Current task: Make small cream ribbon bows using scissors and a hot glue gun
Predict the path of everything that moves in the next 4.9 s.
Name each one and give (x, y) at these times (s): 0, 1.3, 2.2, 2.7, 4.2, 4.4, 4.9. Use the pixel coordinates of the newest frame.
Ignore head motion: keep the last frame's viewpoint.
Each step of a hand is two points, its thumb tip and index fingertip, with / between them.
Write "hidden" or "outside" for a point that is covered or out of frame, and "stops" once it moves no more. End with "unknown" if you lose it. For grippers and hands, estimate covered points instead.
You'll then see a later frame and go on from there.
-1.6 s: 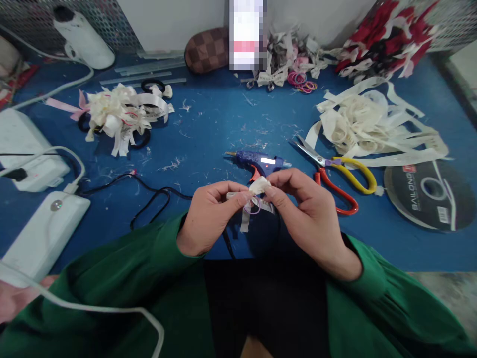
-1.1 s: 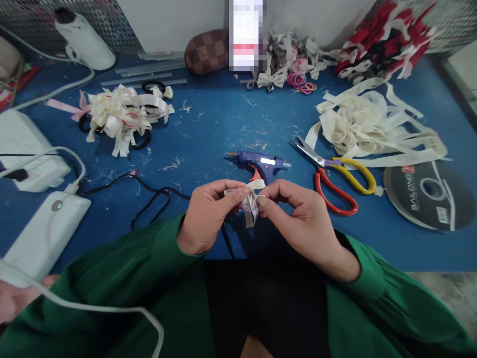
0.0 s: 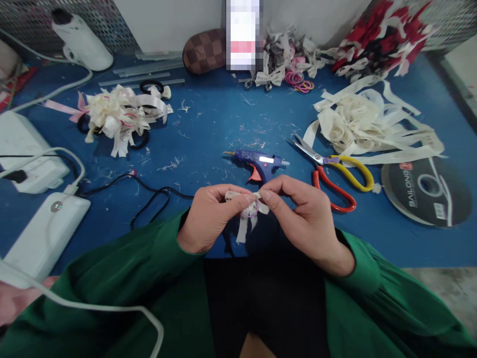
small cream ribbon bow: (250, 208) (247, 234) (251, 223) (248, 210) (251, 188) (261, 140) (269, 125)
left hand: (257, 196)/(253, 199) (251, 225)/(250, 232) (266, 218)/(258, 227) (258, 204)/(252, 214) (268, 172)/(252, 184) (296, 106)/(257, 146) (282, 85)/(267, 133)
right hand: (264, 193)/(262, 203) (242, 214)/(247, 217) (255, 194)/(257, 201) (257, 193)/(263, 207) (254, 160)/(262, 172) (272, 86)/(281, 120) (284, 77)/(291, 111)

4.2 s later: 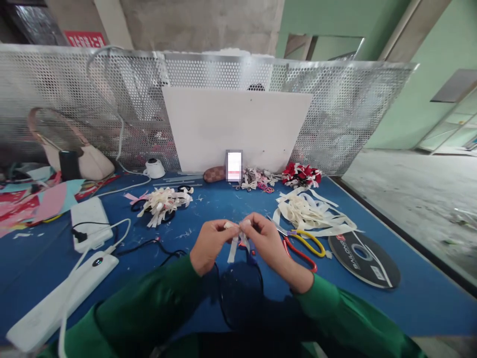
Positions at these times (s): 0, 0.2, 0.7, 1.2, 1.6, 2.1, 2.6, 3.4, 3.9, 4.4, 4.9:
small cream ribbon bow: (239, 238) (240, 213) (243, 209) (242, 214) stops
left hand: (246, 227)/(240, 236) (246, 204)/(239, 215) (244, 199)/(243, 211) (245, 206)/(244, 213) (247, 206)/(243, 214) (243, 198)/(244, 213) (246, 206)/(244, 213) (244, 201)/(244, 213) (247, 207)/(243, 214) (246, 202)/(244, 217) (248, 206)/(242, 217)
right hand: (240, 223)/(245, 230) (241, 199)/(247, 207) (246, 196)/(251, 205) (244, 201)/(249, 210) stops

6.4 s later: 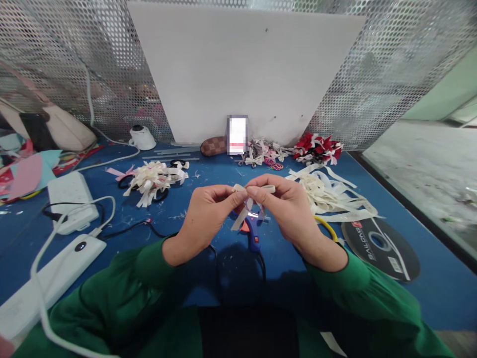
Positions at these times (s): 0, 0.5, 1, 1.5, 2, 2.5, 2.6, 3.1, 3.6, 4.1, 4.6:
small cream ribbon bow: (247, 199) (249, 203) (254, 206) (246, 190) (242, 195) (243, 196) (242, 195) (248, 180) (240, 188) stops
left hand: (251, 191)/(247, 208) (254, 197)/(252, 208) (252, 202)/(254, 210) (240, 178)/(243, 190) (246, 188)/(240, 204) (249, 187)/(240, 203) (247, 186)/(236, 204) (233, 170)/(236, 183) (245, 183)/(238, 193) (244, 190)/(236, 199) (245, 185)/(238, 195)
right hand: (246, 187)/(248, 193) (249, 184)/(253, 194) (250, 184)/(256, 194) (251, 181)/(255, 189) (247, 187)/(251, 196) (250, 182)/(253, 194) (247, 184)/(250, 193) (255, 191)/(249, 194) (260, 185)/(259, 179) (250, 188)/(252, 198) (249, 188)/(253, 196)

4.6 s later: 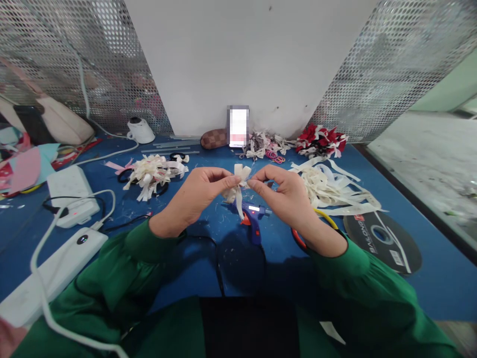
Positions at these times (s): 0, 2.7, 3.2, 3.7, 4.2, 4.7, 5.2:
small cream ribbon bow: (240, 184) (246, 192) (246, 191) (238, 182) (240, 180) (236, 178) hidden
left hand: (245, 178)/(238, 189) (250, 188)/(243, 192) (251, 187)/(244, 193) (241, 175)/(235, 185) (240, 171)/(240, 186) (232, 177)/(231, 182) (148, 156)/(147, 163)

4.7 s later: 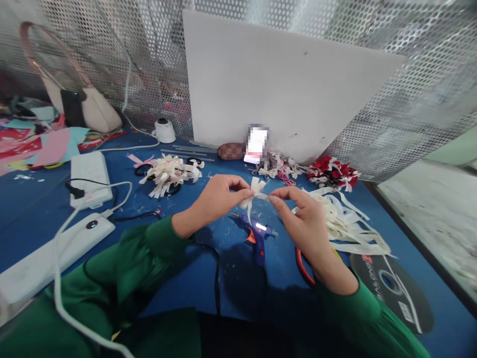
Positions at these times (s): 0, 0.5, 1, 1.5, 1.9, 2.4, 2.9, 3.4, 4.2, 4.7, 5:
left hand: (251, 191)/(249, 197) (171, 156)/(169, 162) (183, 154)/(180, 151) (252, 279)/(262, 271) (253, 265)/(255, 267) (246, 248)/(241, 253) (247, 247)/(242, 251) (248, 248)/(240, 253) (245, 242)/(237, 247) (250, 247)/(242, 251) outside
right hand: (271, 196)/(270, 202) (276, 192)/(276, 199) (328, 174)/(325, 180) (331, 180)/(329, 185) (366, 194)/(359, 201) (345, 223)/(337, 223) (334, 226)/(328, 226) (338, 219)/(336, 223) outside unknown

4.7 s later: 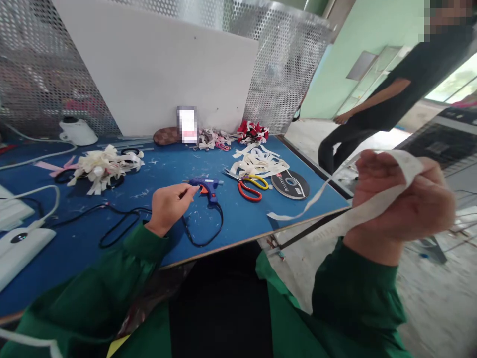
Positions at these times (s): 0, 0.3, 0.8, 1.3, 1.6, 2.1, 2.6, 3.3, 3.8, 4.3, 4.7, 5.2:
cream ribbon strip: (399, 161) (310, 205) (240, 226) (237, 191) (255, 144) hidden hidden hidden hidden hidden hidden hidden
printed cream ribbon strip: hidden hidden hidden hidden hidden hidden hidden (205, 195) (184, 194) (184, 193) (181, 193) (176, 192)
cream ribbon strip: hidden hidden hidden hidden hidden hidden hidden hidden hidden (264, 126) (286, 102) (306, 128)
left hand: (196, 188)/(194, 198) (254, 209)/(261, 201) (210, 220)/(199, 241) (227, 198)/(227, 197) (205, 195)/(207, 198) (206, 201)/(209, 204) (201, 197)/(205, 199) (201, 199)/(201, 208) (180, 197)/(177, 210) (178, 197)/(178, 209) (177, 198)/(178, 207) (175, 195)/(174, 206)
right hand: (406, 178)/(407, 174) (326, 209)/(324, 221) (274, 219)/(275, 225) (240, 190)/(246, 205) (268, 145)/(267, 145) (251, 149)/(252, 145) unknown

